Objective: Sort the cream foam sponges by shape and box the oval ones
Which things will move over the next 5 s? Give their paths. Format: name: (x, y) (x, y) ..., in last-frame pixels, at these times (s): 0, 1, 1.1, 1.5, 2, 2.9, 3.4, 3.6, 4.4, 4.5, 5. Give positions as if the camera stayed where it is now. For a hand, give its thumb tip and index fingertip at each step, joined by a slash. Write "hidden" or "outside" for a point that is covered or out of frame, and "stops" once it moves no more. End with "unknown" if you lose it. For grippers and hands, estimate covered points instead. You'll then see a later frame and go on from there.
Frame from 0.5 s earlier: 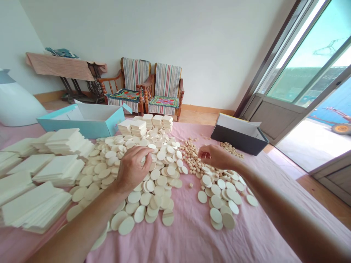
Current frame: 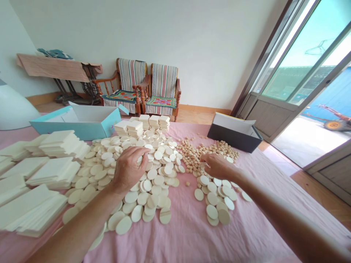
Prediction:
cream oval foam sponge: hidden hidden hidden hidden hidden hidden (203, 178) (183, 155) hidden hidden hidden
left hand: (146, 154)/(151, 152) (145, 154)/(150, 151) (145, 154)/(150, 151) (145, 154)/(151, 151) (145, 154)/(151, 152) (197, 183)/(200, 181) (201, 180)/(205, 177) (183, 159)/(187, 154) (119, 253)/(143, 206) (123, 244)/(144, 204) (152, 207)/(158, 174)
right hand: (208, 166)/(203, 166) (186, 157)/(183, 155) (190, 156)/(188, 155) (182, 147)/(180, 144) (186, 150)/(184, 149) (221, 151)/(220, 155) (224, 152)/(223, 157) (223, 153)/(222, 157) (202, 183)/(199, 178) (201, 182)/(199, 178) (200, 181)/(200, 178)

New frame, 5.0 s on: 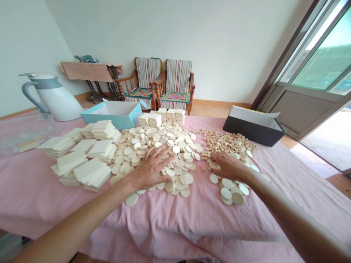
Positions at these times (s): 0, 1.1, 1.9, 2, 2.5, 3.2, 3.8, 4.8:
left hand: (173, 181)/(177, 157) (178, 141)/(175, 134) (213, 178)/(215, 179) (209, 174)/(212, 175) (207, 161)/(212, 160) (192, 173)/(191, 176) (203, 168)/(201, 172) (208, 165)/(209, 168)
right hand: (215, 167)/(214, 164) (231, 171)/(227, 171) (224, 178)/(218, 162) (224, 172)/(217, 162) (212, 167)/(207, 156) (204, 151)/(205, 150) (207, 149)/(209, 149) (225, 169)/(220, 171)

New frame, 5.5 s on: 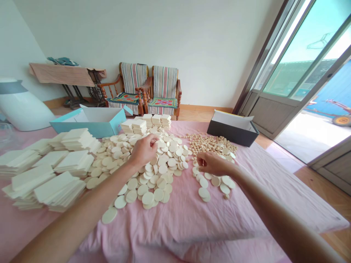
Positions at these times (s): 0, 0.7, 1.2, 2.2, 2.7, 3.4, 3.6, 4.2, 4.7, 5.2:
cream square foam sponges: hidden hidden hidden hidden (208, 165) (208, 165) (211, 166) (198, 147) (154, 145) (151, 147)
small bunch of cream oval sponges: (204, 194) (204, 194) (206, 195) (199, 189) (185, 171) hidden hidden hidden hidden hidden
left hand: (157, 144)/(159, 141) (173, 161)/(176, 163) (212, 207)/(218, 183) (200, 191)/(203, 190) (184, 171)/(189, 173) (147, 142)/(149, 139) (154, 146)/(156, 144) (183, 155)/(183, 151) (158, 144)/(156, 143) (154, 147)/(152, 146)
right hand: (201, 167)/(200, 166) (201, 168)/(192, 167) (212, 164)/(210, 162) (213, 167)/(209, 165) (198, 156)/(200, 155) (209, 158)/(204, 159) (215, 173)/(206, 164) (200, 156)/(196, 145) (220, 154)/(223, 149) (213, 153)/(211, 153)

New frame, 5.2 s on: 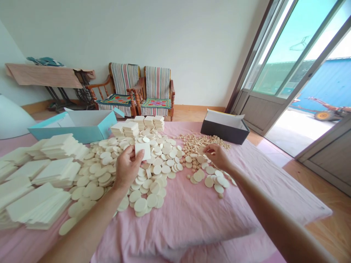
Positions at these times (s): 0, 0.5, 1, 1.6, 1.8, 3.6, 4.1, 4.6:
right hand: (207, 153)/(205, 153) (213, 144)/(215, 142) (204, 142)/(207, 143) (219, 151)/(219, 152) (219, 153)/(220, 153) unknown

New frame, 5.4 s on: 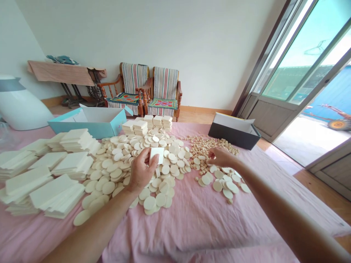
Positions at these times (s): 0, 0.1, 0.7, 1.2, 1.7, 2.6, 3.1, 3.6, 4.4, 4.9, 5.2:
cream square foam sponges: (157, 156) (157, 155) (156, 155) (156, 155) (157, 155) (155, 155) (156, 155) (157, 156) (153, 152) (155, 152) (166, 161)
left hand: (159, 156)/(157, 155) (159, 156)/(157, 154) (158, 156)/(156, 154) (158, 157)/(156, 155) (159, 157)/(157, 155) (157, 157)/(156, 155) (158, 156)/(156, 155) (158, 157)/(156, 155) (156, 153)/(152, 145) (157, 153)/(152, 143) (167, 162)/(166, 149)
right hand: (210, 160)/(211, 159) (211, 162)/(212, 161) (198, 142)/(198, 143) (214, 159)/(215, 157) (209, 160)/(211, 162) (183, 136)/(185, 139) (196, 163)/(197, 157) unknown

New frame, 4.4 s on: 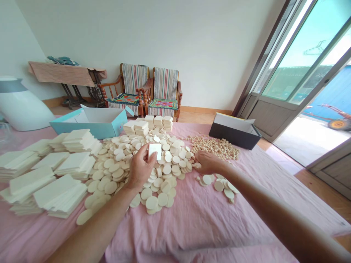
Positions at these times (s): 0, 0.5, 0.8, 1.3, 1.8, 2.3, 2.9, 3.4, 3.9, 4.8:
cream square foam sponges: (155, 152) (157, 152) (168, 160) (163, 165) (153, 113) (165, 115) (169, 116) hidden hidden hidden
small bunch of cream oval sponges: hidden hidden hidden hidden (206, 181) (206, 181) (206, 181) (206, 178) (204, 177) (168, 146)
left hand: (157, 153)/(154, 145) (159, 152)/(154, 143) (169, 162)/(167, 148) (164, 172)/(168, 153) (154, 120)/(154, 111) (163, 120)/(166, 114) (168, 121)/(173, 113) (207, 179)/(209, 177) (211, 183)/(209, 183) (171, 144)/(175, 142)
right hand: (200, 166)/(199, 163) (176, 158)/(173, 147) (171, 171)/(170, 151) (175, 173)/(172, 153) (186, 140)/(180, 140) (201, 143)/(199, 146) (226, 154)/(223, 157) (219, 168)/(214, 163) (221, 166)/(219, 168) (219, 175)/(219, 175)

